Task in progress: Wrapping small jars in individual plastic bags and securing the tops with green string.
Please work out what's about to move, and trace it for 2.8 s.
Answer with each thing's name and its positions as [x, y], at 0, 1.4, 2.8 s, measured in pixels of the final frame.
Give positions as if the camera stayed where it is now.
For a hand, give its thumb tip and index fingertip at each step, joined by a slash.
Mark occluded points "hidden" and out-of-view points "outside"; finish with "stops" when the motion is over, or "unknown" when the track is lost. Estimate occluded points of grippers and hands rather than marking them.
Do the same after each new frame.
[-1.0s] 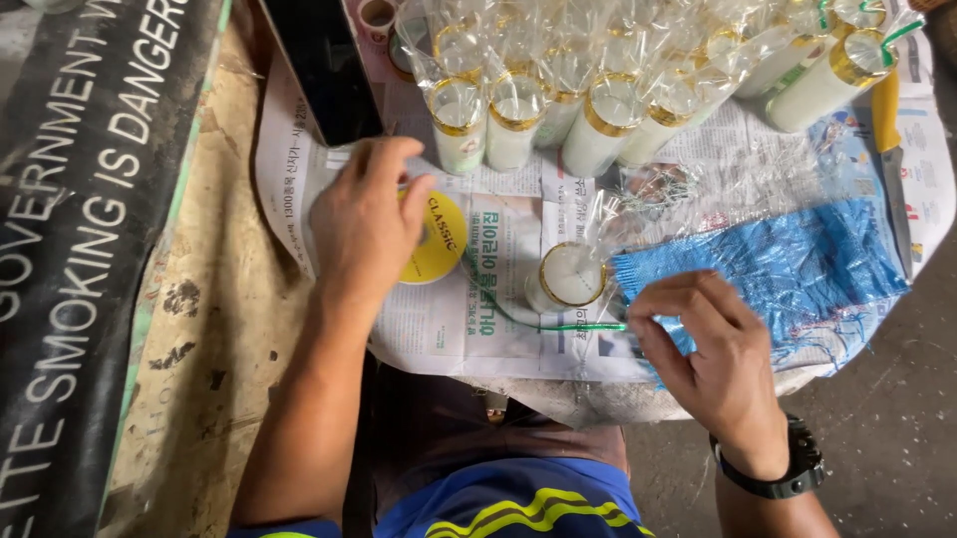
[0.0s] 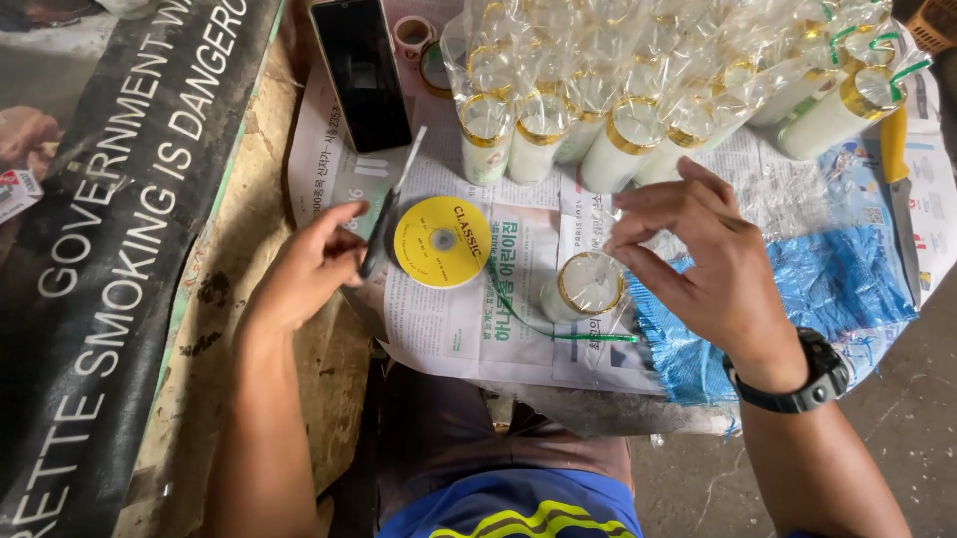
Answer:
black-handled scissors: [387, 209] [477, 293] [436, 225]
left hand: [368, 262]/[371, 213] [475, 294]/[480, 265] [398, 255]/[403, 221]
right hand: [613, 248]/[621, 238] [674, 293]/[664, 294] [723, 281]/[730, 260]

